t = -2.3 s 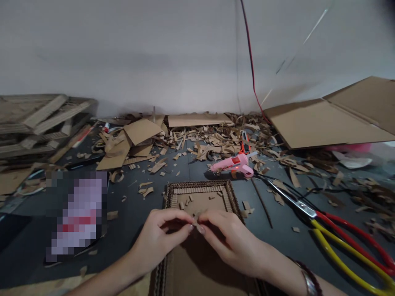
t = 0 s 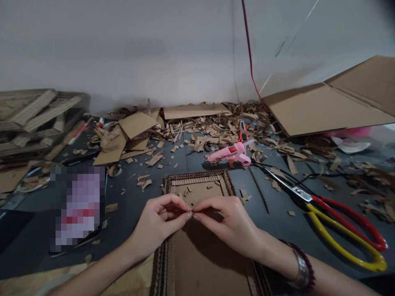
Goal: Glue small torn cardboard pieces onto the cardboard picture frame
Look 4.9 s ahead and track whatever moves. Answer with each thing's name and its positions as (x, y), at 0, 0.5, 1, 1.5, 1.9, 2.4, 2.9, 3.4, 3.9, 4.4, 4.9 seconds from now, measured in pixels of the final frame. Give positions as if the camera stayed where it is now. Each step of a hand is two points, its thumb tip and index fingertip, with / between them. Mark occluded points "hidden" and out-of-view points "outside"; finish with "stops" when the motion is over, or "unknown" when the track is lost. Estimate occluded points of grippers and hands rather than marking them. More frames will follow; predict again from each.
pink hot glue gun: (231, 152) (231, 152) (231, 152) (231, 152) (231, 152) (231, 152) (231, 152) (235, 146) (223, 168) (219, 171) (219, 171)
small rolled cardboard piece: (192, 213) (192, 212) (191, 210) (191, 212) (196, 217) (195, 219) (180, 198) stops
left hand: (191, 215)/(188, 213) (188, 215)/(184, 218) (184, 213)/(184, 218) (187, 217)/(187, 221) (192, 225)/(199, 215) (192, 223)/(195, 218) (180, 200)/(174, 197) stops
right hand: (196, 215)/(192, 215) (193, 213)/(193, 217) (191, 213)/(190, 220) (193, 212)/(197, 227) (196, 221)/(200, 231) (194, 220)/(197, 231) (240, 159)/(248, 152) (240, 158)/(239, 157) (225, 177)/(236, 180) (224, 180)/(229, 181) (226, 179)/(230, 181)

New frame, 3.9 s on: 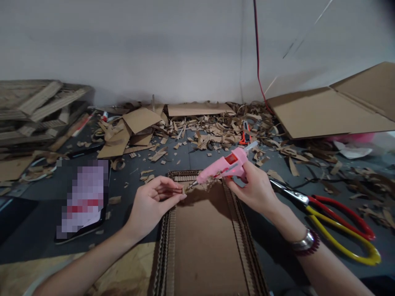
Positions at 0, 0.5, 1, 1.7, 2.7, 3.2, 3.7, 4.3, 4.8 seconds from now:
pink hot glue gun: (226, 165) (222, 169) (222, 169) (233, 150) (229, 152) stops
small rolled cardboard piece: (184, 190) (185, 190) (185, 190) (185, 192) (194, 206) (194, 205) (195, 206) stops
left hand: (183, 195)/(176, 190) (185, 197)/(178, 192) (184, 197)/(177, 192) (183, 199)/(176, 194) (191, 213)/(185, 208) (190, 212)/(184, 210) (192, 213)/(185, 210) (194, 213)/(187, 207) (195, 215)/(188, 209)
right hand: (227, 175)/(238, 178) (227, 177)/(232, 179) (228, 176)/(232, 179) (237, 161)/(240, 160) (195, 211)/(197, 214) (195, 207)/(194, 215) (196, 207)/(197, 215) stops

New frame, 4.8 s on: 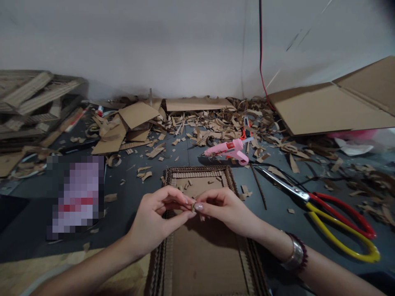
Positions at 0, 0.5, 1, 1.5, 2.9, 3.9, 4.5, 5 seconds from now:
left hand: (193, 213)/(186, 207) (190, 212)/(187, 208) (191, 212)/(188, 205) (190, 213)/(188, 208) (188, 212)/(194, 210) (191, 213)/(193, 210) (190, 210)/(191, 205) (190, 210)/(191, 205)

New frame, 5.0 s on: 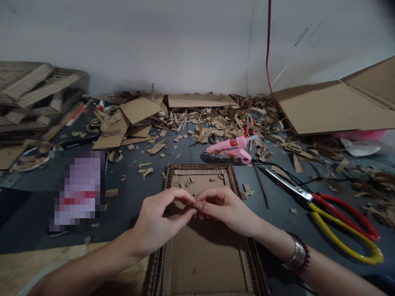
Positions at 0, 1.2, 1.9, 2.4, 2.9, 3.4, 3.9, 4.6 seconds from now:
pink hot glue gun: (231, 146) (231, 146) (231, 146) (231, 146) (231, 146) (231, 146) (231, 146) (241, 133)
small rolled cardboard piece: (196, 206) (196, 205) (194, 204) (180, 182) (183, 186) (187, 186) (190, 187) (172, 171)
left hand: (191, 207)/(192, 202) (193, 209)/(193, 202) (189, 209)/(190, 205) (177, 183)/(179, 179) (181, 191)/(185, 189) (184, 190)/(189, 186) (188, 191)/(193, 188) (170, 173)/(174, 172)
right hand: (193, 206)/(191, 215) (195, 205)/(194, 214) (191, 204)/(190, 216) (239, 181)/(231, 178) (218, 208)/(212, 181) (217, 203)/(200, 192) (229, 207)/(209, 210) (243, 147)/(245, 149)

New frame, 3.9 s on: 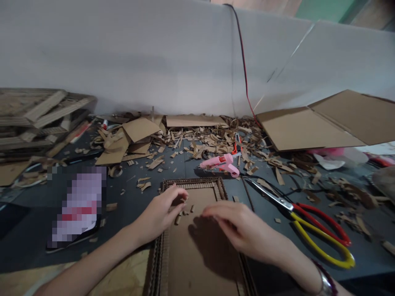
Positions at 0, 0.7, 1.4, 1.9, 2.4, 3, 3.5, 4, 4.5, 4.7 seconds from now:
pink hot glue gun: (221, 162) (229, 152) (203, 171) (198, 176) (196, 177) (202, 176) (208, 173) (211, 171) (216, 172) (216, 172)
small rolled cardboard piece: (186, 200) (170, 185) (170, 185) (170, 186) (170, 187) (173, 188) hidden hidden hidden hidden
left hand: (184, 204)/(189, 200) (169, 187)/(172, 186) (169, 186)/(168, 185) (168, 186)/(169, 187) (167, 187)/(169, 187) (171, 189)/(174, 190) (172, 191)/(176, 189) (174, 190)/(176, 183) (186, 204)/(192, 209) (185, 201)/(192, 205)
right hand: (220, 217)/(202, 220) (231, 163)/(233, 165) (208, 180)/(212, 176) (210, 183)/(209, 183) (211, 184)/(208, 183) (215, 184)/(216, 182) (218, 181)/(220, 178) (221, 179)/(224, 177) (227, 181)/(226, 179) (228, 180)/(226, 180)

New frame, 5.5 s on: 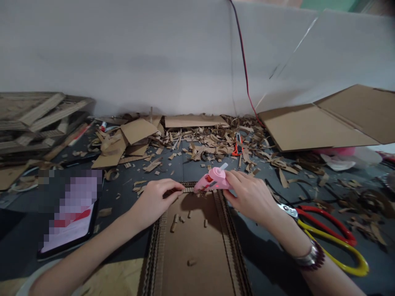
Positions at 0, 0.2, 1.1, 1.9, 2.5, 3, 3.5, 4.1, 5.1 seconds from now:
pink hot glue gun: (213, 179) (223, 171) (233, 170) (233, 172) (232, 176) (234, 177) (236, 171) (237, 170) (240, 165)
small rolled cardboard piece: (176, 218) (176, 218) (176, 218) (176, 218) hidden hidden (211, 185) (213, 185) hidden
left hand: (181, 190)/(186, 192) (186, 191)/(190, 193) (189, 193)/(194, 196) (179, 219)/(184, 214) (191, 216)/(194, 219) (194, 212)/(198, 218) (208, 188)/(211, 191) (211, 188)/(214, 193) (175, 225)/(180, 217)
right hand: (229, 185)/(223, 181) (231, 180)/(235, 179) (242, 180)/(244, 172) (248, 181)/(244, 178) (244, 182)/(238, 172) (248, 179)/(237, 171) (248, 178)/(241, 166) (248, 178)/(241, 165) (240, 180)/(248, 166)

